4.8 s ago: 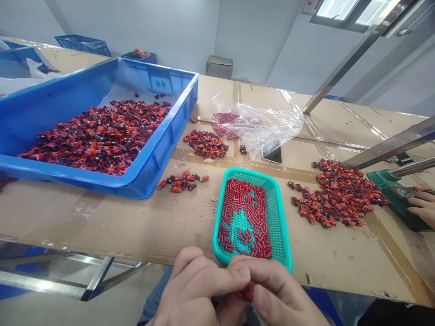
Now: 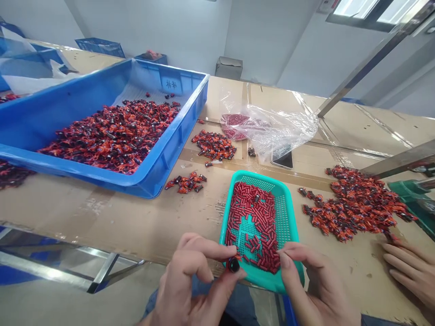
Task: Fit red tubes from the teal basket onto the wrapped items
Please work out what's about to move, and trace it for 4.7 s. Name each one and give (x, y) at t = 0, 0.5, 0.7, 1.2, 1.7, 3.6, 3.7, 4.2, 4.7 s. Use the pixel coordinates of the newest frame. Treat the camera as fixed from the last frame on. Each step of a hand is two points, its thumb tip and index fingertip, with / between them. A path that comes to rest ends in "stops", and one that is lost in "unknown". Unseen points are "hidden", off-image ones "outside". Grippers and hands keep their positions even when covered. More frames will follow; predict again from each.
red and black wrapped item: (232, 264) (245, 266) (245, 267) (236, 229) hidden (282, 277) (316, 224) hidden hidden
red and black wrapped item: hidden hidden hidden hidden hidden hidden hidden (205, 190) (222, 243)
left hand: (228, 264)/(211, 286) (234, 260)/(219, 298) (233, 258)/(223, 294) (233, 224)/(230, 233) (255, 186)/(252, 186) (259, 280)/(271, 278) (218, 210)/(225, 212) (204, 192)/(208, 192) (217, 244)/(224, 234)
right hand: (283, 257)/(284, 257) (280, 257)/(280, 255) (279, 255)/(279, 255) (276, 255)/(274, 251) (277, 250)/(273, 252) unknown

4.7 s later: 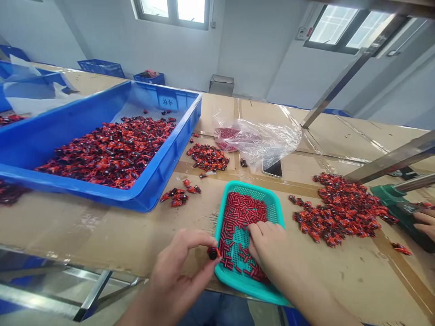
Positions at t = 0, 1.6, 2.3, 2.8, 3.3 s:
red and black wrapped item: (213, 253) (254, 286) hidden hidden hidden
left hand: (209, 254)/(215, 244) (232, 288)/(229, 291) (206, 192)/(206, 188) (200, 233)/(203, 234) (210, 265)/(218, 265)
right hand: (251, 229)/(249, 238) (268, 286)/(238, 285) (268, 239)/(263, 228) (253, 244)/(249, 253) (242, 276)/(241, 290)

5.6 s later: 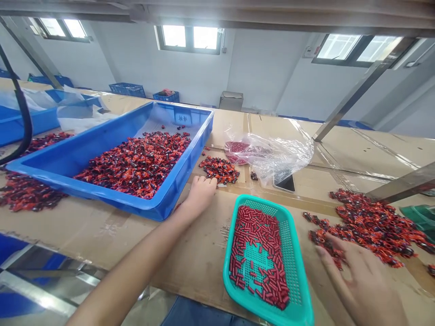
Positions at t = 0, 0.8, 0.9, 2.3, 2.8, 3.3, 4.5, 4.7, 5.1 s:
red and black wrapped item: hidden (221, 239) (222, 242) hidden (203, 175) stops
red and black wrapped item: hidden hidden hidden hidden hidden (221, 250) (240, 323) outside outside
small red tube: hidden hidden hidden (264, 291) (260, 293) (257, 294) (269, 321) outside hidden
left hand: (220, 190)/(218, 181) (218, 239)/(223, 233) (218, 240)/(224, 235) (220, 172)/(217, 162) (214, 200)/(212, 190) (230, 253)/(225, 244) outside/(233, 317) outside/(232, 320) unknown
right hand: (315, 256)/(313, 239) (266, 247)/(264, 258) (265, 248)/(264, 259) (264, 292)/(266, 294) unknown

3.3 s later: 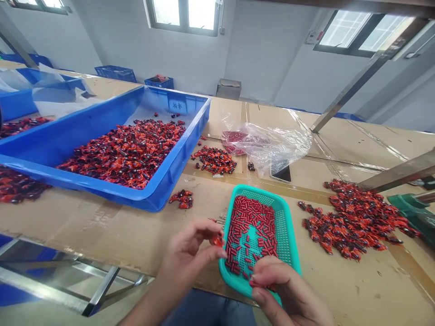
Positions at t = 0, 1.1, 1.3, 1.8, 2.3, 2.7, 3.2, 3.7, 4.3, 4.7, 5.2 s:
red and black wrapped item: (217, 240) (236, 311) (242, 318) (252, 316) (266, 313) (346, 241) hidden hidden hidden hidden hidden
red and black wrapped item: hidden (216, 227) (216, 227) (216, 227) (216, 227) (210, 226) (212, 232) (216, 253) (282, 243) (307, 239) (336, 235)
small red tube: (253, 283) (266, 309) outside hidden hidden hidden hidden hidden hidden hidden hidden
left hand: (226, 243)/(221, 234) outside/(229, 305) (246, 315)/(228, 310) unknown
right hand: (252, 290)/(255, 286) outside/(267, 316) outside outside/(234, 318) (277, 322)/(251, 297) (324, 226)/(330, 233) (259, 238)/(253, 239) (253, 256)/(239, 251) (237, 291)/(246, 300) unknown

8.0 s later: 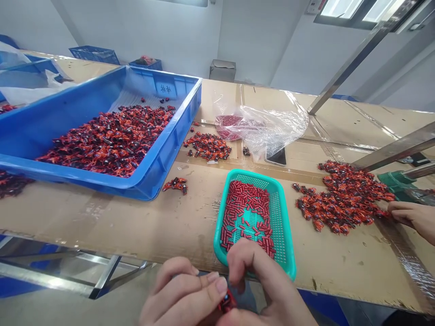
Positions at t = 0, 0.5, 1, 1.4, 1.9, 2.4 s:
red and black wrapped item: (227, 302) (239, 313) (337, 219) hidden hidden hidden
red and black wrapped item: hidden hidden hidden hidden (211, 237) (219, 264)
right hand: outside/(229, 287) outside (323, 209)/(324, 211) (262, 222)/(259, 215) (263, 219)/(257, 224) (262, 218)/(254, 224)

